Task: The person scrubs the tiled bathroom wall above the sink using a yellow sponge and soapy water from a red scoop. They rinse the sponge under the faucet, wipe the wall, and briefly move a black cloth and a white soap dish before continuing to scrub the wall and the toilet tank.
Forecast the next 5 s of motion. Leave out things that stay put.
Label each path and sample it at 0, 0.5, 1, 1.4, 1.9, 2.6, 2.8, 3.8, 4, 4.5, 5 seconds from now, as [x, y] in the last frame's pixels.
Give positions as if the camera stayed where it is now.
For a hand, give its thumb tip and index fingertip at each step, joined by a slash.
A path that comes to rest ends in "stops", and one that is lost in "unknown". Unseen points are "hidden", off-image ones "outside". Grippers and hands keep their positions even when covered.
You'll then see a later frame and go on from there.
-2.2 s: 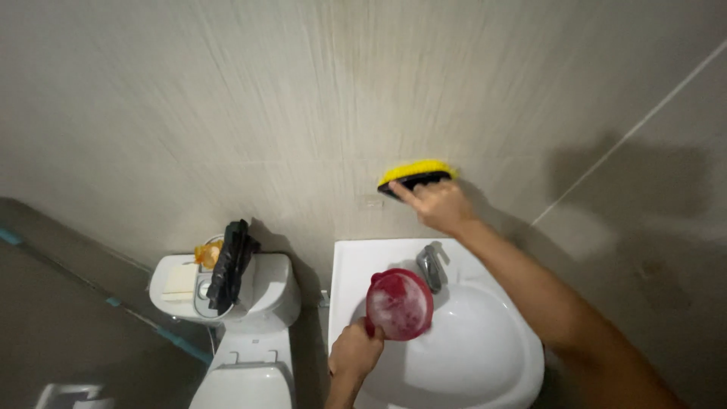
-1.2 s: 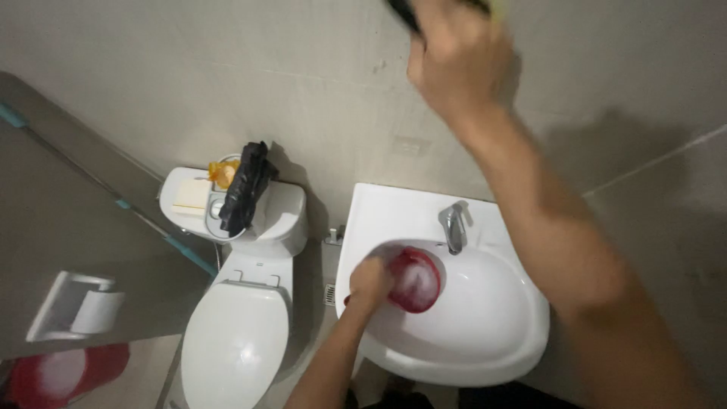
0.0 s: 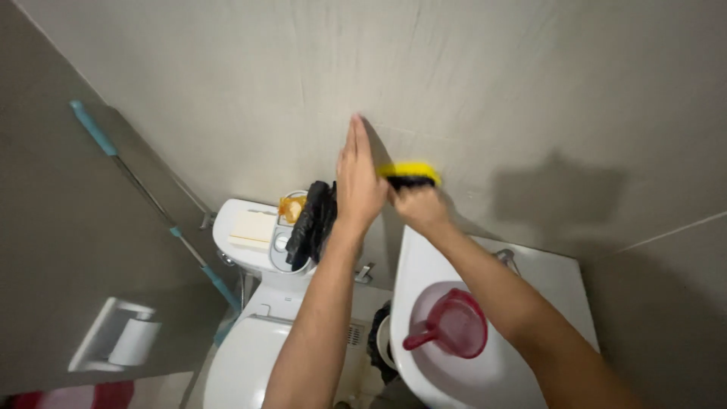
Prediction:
yellow and black scrub brush: [409, 176] [416, 103] [399, 220] [486, 314] [529, 332] [536, 312] [540, 288] [553, 267] stops
red plastic water scoop: [457, 324] [457, 324] [457, 324] [478, 320] [484, 320] [486, 307] [489, 311] [512, 320] [512, 330] [500, 330] [500, 330]
left hand: [376, 173]/[353, 115] [362, 184]/[351, 132] [363, 244]/[358, 197] [463, 298]/[461, 282] [466, 338]/[447, 313] [453, 334]/[465, 299] [443, 332]/[465, 299] [482, 320]/[476, 320] [482, 320]/[473, 322] [490, 306]/[495, 294] [501, 297]/[498, 312]
right hand: [397, 189]/[388, 175] [412, 128]/[401, 101] [400, 238]/[388, 218] [484, 318]/[490, 303] [520, 342]/[530, 326] [539, 322]/[541, 308] [547, 298]/[550, 285] [540, 282]/[538, 276] [497, 307]/[492, 305] [496, 301]/[494, 298] [520, 321]/[513, 324]

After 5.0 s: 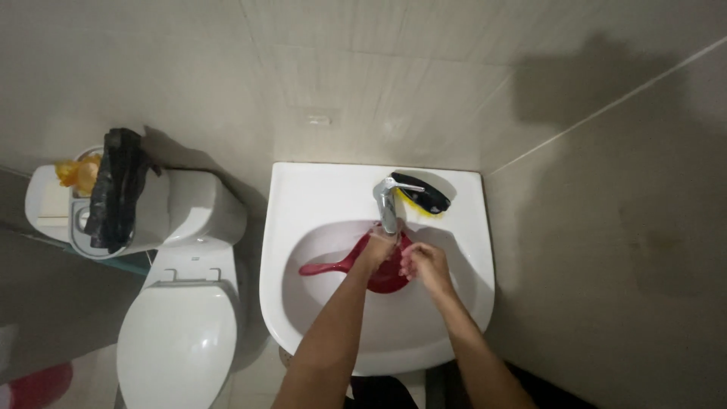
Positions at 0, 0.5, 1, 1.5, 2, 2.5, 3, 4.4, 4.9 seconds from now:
yellow and black scrub brush: [420, 193] [420, 193] [420, 193] [420, 193] [420, 193] [420, 193] [420, 193] [397, 238] [406, 250]
red plastic water scoop: [384, 264] [396, 257] [387, 255] [359, 238] [351, 251] [395, 249] [398, 249] [392, 256] [380, 254]
left hand: [400, 224]/[399, 239] [366, 250]/[354, 242] [357, 275]/[356, 270] [342, 275]/[337, 268] [331, 283]/[325, 273] [368, 272]/[365, 274] [371, 274]/[368, 277] [375, 280]/[368, 279] [368, 287]/[360, 282]
right hand: [407, 251]/[401, 256] [386, 228]/[381, 228] [391, 235]/[385, 241] [395, 241]/[385, 241] [399, 222]/[390, 220] [415, 215]/[407, 213] [422, 217]/[417, 211] [402, 257]/[395, 252] [417, 242]/[413, 235]

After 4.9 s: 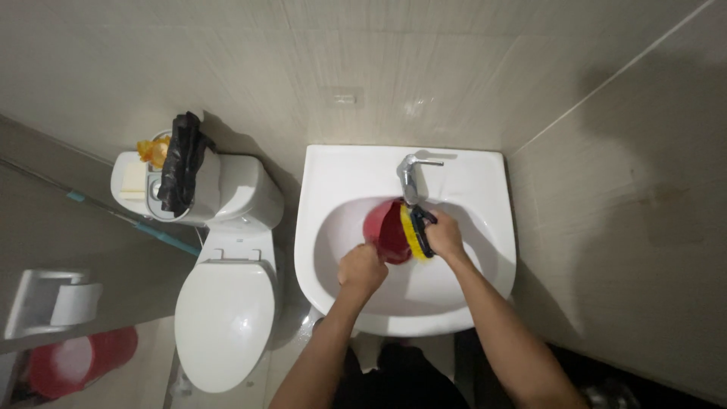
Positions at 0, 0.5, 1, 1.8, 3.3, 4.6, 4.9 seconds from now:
yellow and black scrub brush: [417, 232] [414, 241] [413, 227] [406, 224] [402, 233] [407, 228] [429, 238]
red plastic water scoop: [390, 232] [371, 226] [361, 224] [398, 233] [395, 240] [399, 238] [413, 247]
left hand: [379, 264]/[372, 259] [344, 264]/[343, 246] [350, 265]/[338, 254] [391, 261]/[380, 259] [388, 266]/[373, 265] [390, 266]/[377, 264] [401, 273]/[387, 268]
right hand: [427, 224]/[424, 218] [427, 236]/[426, 229] [422, 232]/[420, 231] [412, 228]/[414, 226] [408, 230]/[418, 220] [409, 235]/[412, 232] [433, 228]/[435, 231]

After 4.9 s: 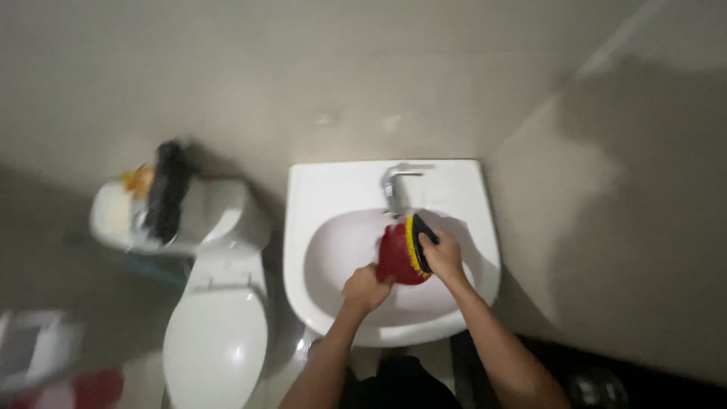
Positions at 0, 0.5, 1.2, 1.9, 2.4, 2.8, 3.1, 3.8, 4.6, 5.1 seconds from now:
yellow and black scrub brush: [419, 244] [592, 190] outside [570, 87] [502, 190] [519, 204] [531, 278] [587, 277] [550, 310] [520, 263]
red plastic water scoop: [403, 253] [488, 247] [478, 252] [438, 244] [423, 263] [426, 271] [424, 276] [447, 292] [443, 291] [430, 298]
left hand: [393, 279]/[380, 276] [458, 272]/[447, 264] [451, 279]/[438, 273] [420, 275]/[408, 270] [406, 291]/[395, 290] [406, 301]/[396, 296] [403, 305]/[393, 297] [424, 320]/[411, 311] [431, 329]/[415, 326] [418, 335]/[405, 325]
right hand: [422, 235]/[425, 238] [562, 212]/[573, 185] [671, 44]/[685, 31] [525, 115]/[532, 112] [475, 194]/[477, 193] [489, 211]/[493, 209] [500, 265]/[505, 267] [543, 277]/[551, 266] [519, 299]/[527, 284] [516, 266]/[523, 241]

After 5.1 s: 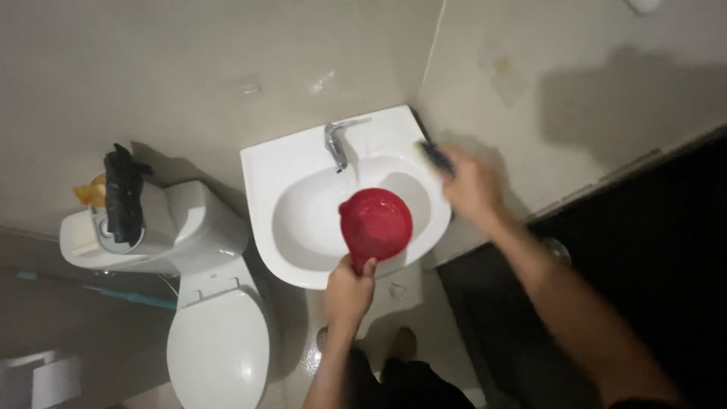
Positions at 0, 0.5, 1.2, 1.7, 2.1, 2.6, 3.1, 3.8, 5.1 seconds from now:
yellow and black scrub brush: [434, 159] [352, 188] outside [387, 16] outside [384, 97] [361, 193] [361, 193] outside
red plastic water scoop: [376, 224] [358, 192] [385, 63] [392, 141] [399, 142] [396, 171] [368, 206] [369, 200] [375, 57]
left hand: [372, 257]/[362, 255] [355, 233]/[340, 221] [365, 104]/[353, 109] [383, 166]/[374, 172] [385, 169]/[379, 175] [380, 197]/[373, 199] [347, 226]/[346, 225] [349, 220]/[348, 220] [339, 86]/[340, 94]
right hand: [442, 172]/[442, 148] [357, 202]/[361, 178] outside [397, 39]/[369, 24] outside [381, 114]/[381, 92] [365, 172]/[365, 163] [356, 172]/[351, 145] outside

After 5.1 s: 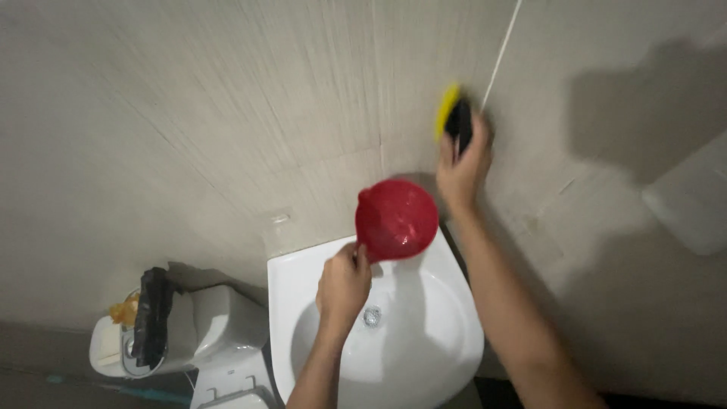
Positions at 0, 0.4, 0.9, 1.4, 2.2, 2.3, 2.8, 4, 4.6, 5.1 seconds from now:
yellow and black scrub brush: [454, 119] [462, 79] [404, 217] [380, 99] [241, 85] [220, 83] [232, 87] [206, 244] [40, 191] [232, 273]
red plastic water scoop: [396, 219] [386, 248] [364, 262] [338, 269] [285, 280] [280, 280] [264, 295] [216, 327] [182, 307] [193, 357]
left hand: [362, 249]/[363, 250] [357, 275]/[357, 275] [337, 295]/[337, 296] [312, 305]/[313, 305] [261, 323]/[263, 320] [254, 324]/[257, 322] [237, 335]/[242, 334] [190, 368]/[199, 366] [153, 353]/[166, 347] [164, 402]/[177, 396]
right hand: [442, 137]/[471, 114] [452, 100]/[485, 74] [417, 224]/[401, 215] [390, 107]/[373, 88] unknown

